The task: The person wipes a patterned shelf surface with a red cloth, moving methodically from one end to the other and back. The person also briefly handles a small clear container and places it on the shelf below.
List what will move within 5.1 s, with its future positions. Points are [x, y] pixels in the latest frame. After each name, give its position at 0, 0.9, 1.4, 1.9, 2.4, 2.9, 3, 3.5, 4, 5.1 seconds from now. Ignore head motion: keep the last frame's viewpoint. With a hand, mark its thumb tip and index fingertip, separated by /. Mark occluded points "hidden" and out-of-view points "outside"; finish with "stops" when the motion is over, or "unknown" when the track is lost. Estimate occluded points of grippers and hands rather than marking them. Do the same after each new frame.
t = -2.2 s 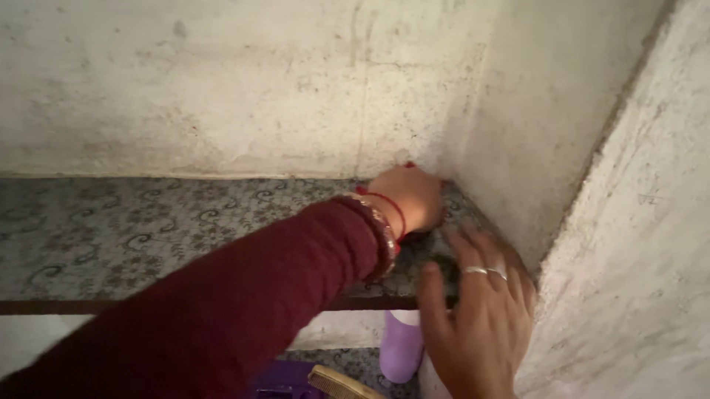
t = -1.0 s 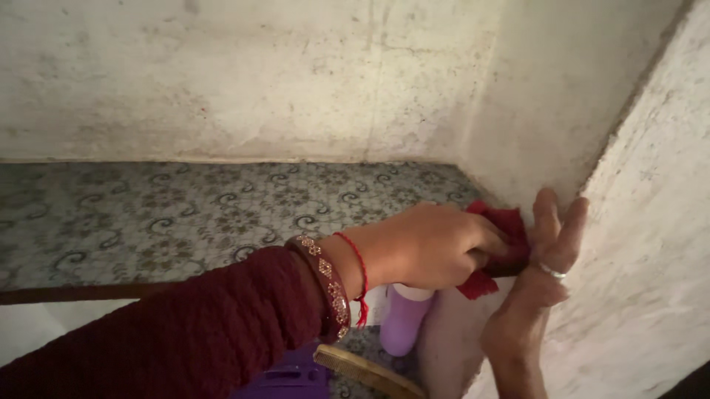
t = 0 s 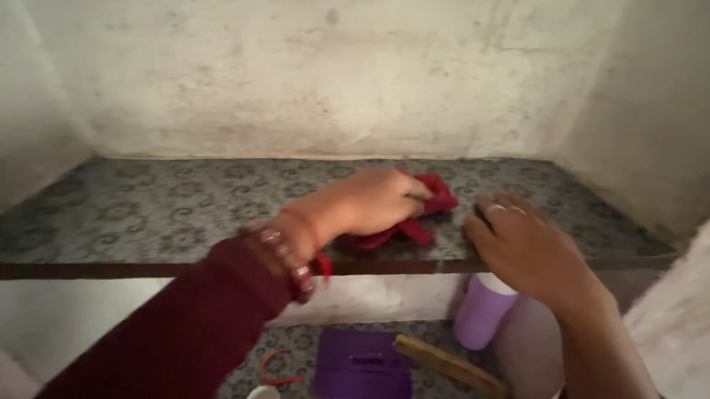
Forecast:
red cloth: [413, 208] [281, 173] [263, 195] [274, 182] [191, 167] [92, 173] [96, 186] [275, 184] [374, 182] [575, 187]
left hand: [419, 209]/[427, 200] [295, 179]/[290, 170] [268, 216]/[278, 192] [275, 190]/[291, 181] [200, 169]/[200, 166] [128, 181]/[108, 195] [128, 199]/[117, 208] [296, 209]/[289, 209] [400, 210]/[383, 209] [610, 230]/[593, 216]
right hand: [471, 229]/[471, 212] [426, 207]/[441, 179] [308, 232]/[313, 202] [303, 236]/[307, 215] [301, 224]/[320, 187] [313, 222]/[331, 188] [314, 221]/[331, 184] [333, 222]/[332, 205] [498, 249]/[476, 224] [633, 202]/[625, 169]

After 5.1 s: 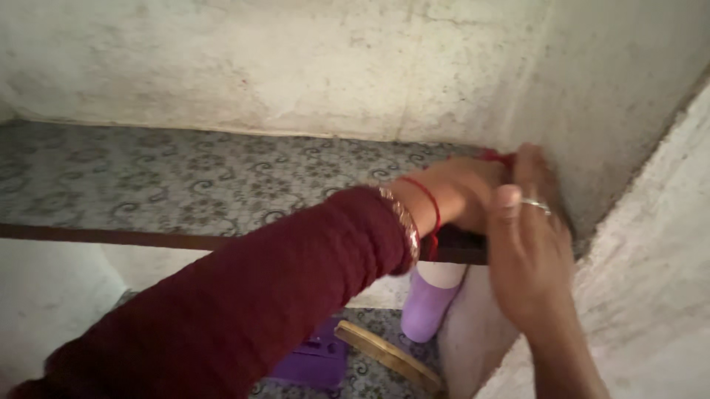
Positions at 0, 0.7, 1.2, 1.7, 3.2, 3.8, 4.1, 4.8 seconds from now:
red cloth: [495, 171] [413, 203] [254, 168] [147, 159] outside [84, 182] outside [74, 166]
left hand: [521, 218]/[514, 203] [409, 221]/[422, 214] [258, 178]/[269, 171] [147, 175]/[163, 159] outside [89, 188]/[93, 211] outside [78, 183]/[80, 187]
right hand: [513, 185]/[531, 151] [491, 194]/[500, 211] [384, 200]/[416, 209] [173, 197]/[236, 169] [206, 204]/[242, 172] [203, 200]/[230, 170] [210, 203]/[243, 177] [187, 200]/[223, 175]

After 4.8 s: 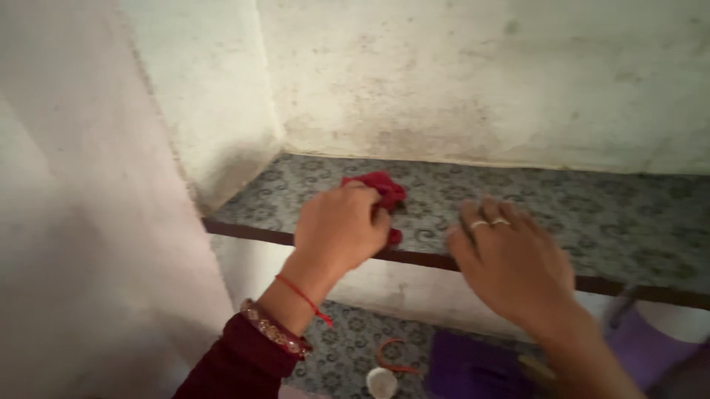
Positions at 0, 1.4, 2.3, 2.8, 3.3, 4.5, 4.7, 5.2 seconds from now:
red cloth: [375, 197] [606, 183] outside outside outside outside outside [619, 250]
left hand: [382, 212]/[373, 213] [627, 194]/[594, 203] outside outside outside outside outside [623, 255]/[626, 247]
right hand: [456, 232]/[471, 209] outside outside outside outside outside outside outside

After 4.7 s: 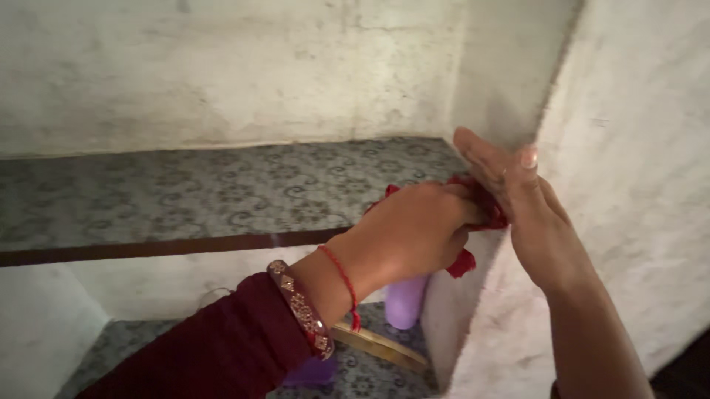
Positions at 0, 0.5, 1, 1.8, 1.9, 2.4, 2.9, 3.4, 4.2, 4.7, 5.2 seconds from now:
red cloth: [460, 211] [306, 198] [226, 189] [113, 181] [114, 180] [163, 178] [313, 167] [407, 191] [421, 155] [358, 159] [310, 161]
left hand: [459, 233]/[484, 226] [303, 201]/[316, 195] [224, 193]/[239, 182] [107, 195]/[122, 186] [110, 197]/[123, 185] [165, 199]/[175, 186] [332, 193]/[332, 187] [398, 211]/[419, 209] [427, 158]/[441, 156] [365, 152]/[379, 156] [303, 168]/[317, 159]
right hand: [534, 148]/[468, 137] [391, 209]/[398, 190] [302, 221]/[297, 199] [197, 215]/[226, 186] [228, 209]/[257, 185] [390, 206]/[391, 178] [455, 134]/[441, 140] [470, 134]/[440, 137] [468, 138]/[452, 141] [412, 169]/[431, 186] [383, 187]/[406, 174]

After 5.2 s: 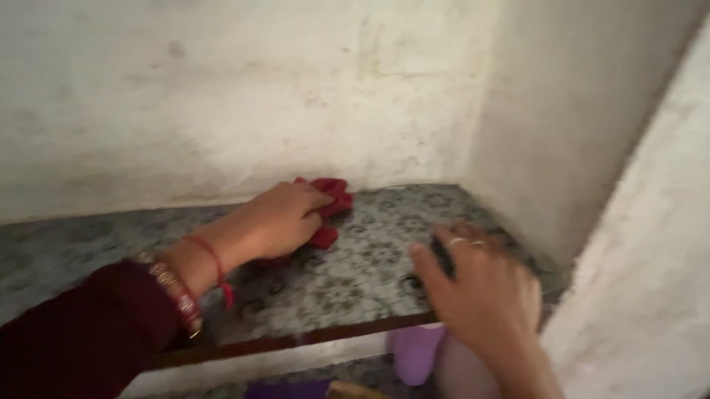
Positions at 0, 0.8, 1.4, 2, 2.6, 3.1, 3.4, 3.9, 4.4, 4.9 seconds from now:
red cloth: [322, 211] [372, 192] [421, 188] [348, 204] [409, 187] [429, 191] [424, 206] [496, 253] [434, 255] [275, 216]
left hand: [316, 220]/[328, 206] [390, 214]/[399, 196] [450, 203]/[446, 193] [364, 218]/[366, 205] [455, 204]/[449, 205] [485, 216]/[475, 211] [503, 229]/[499, 218] [509, 305]/[526, 292] [431, 281]/[450, 273] [284, 219]/[292, 208]
right hand: [420, 251]/[439, 229] [423, 250]/[439, 222] [420, 255]/[439, 225] [423, 258]/[437, 227] [443, 236]/[474, 192] [461, 231]/[493, 182] [465, 235]/[495, 180] [600, 236]/[528, 183] [483, 204]/[453, 180] [314, 258]/[337, 219]

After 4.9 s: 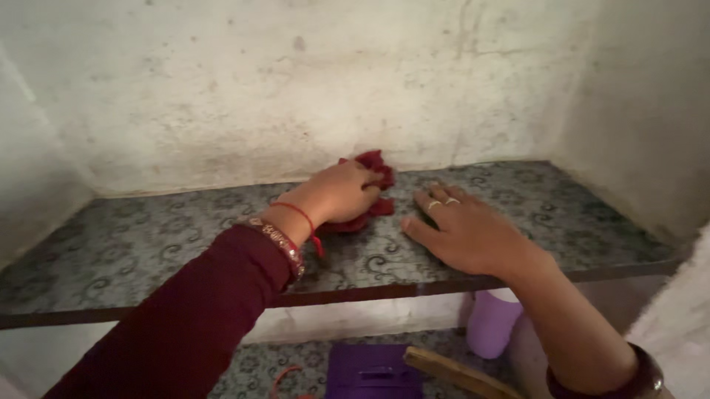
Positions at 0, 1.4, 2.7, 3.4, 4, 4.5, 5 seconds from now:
red cloth: [366, 188] [382, 251] [281, 227] [267, 231] [223, 207] [112, 229] [170, 246]
left hand: [376, 191]/[380, 182] [389, 305]/[404, 262] [288, 216]/[291, 219] [281, 244]/[287, 225] [235, 207]/[239, 210] [120, 221]/[116, 235] [215, 263]/[208, 265]
right hand: [409, 223]/[424, 191] [450, 170]/[444, 180] [393, 223]/[421, 190] [291, 269]/[305, 220] [292, 268]/[313, 221] [293, 270]/[312, 222] [292, 266]/[317, 215]

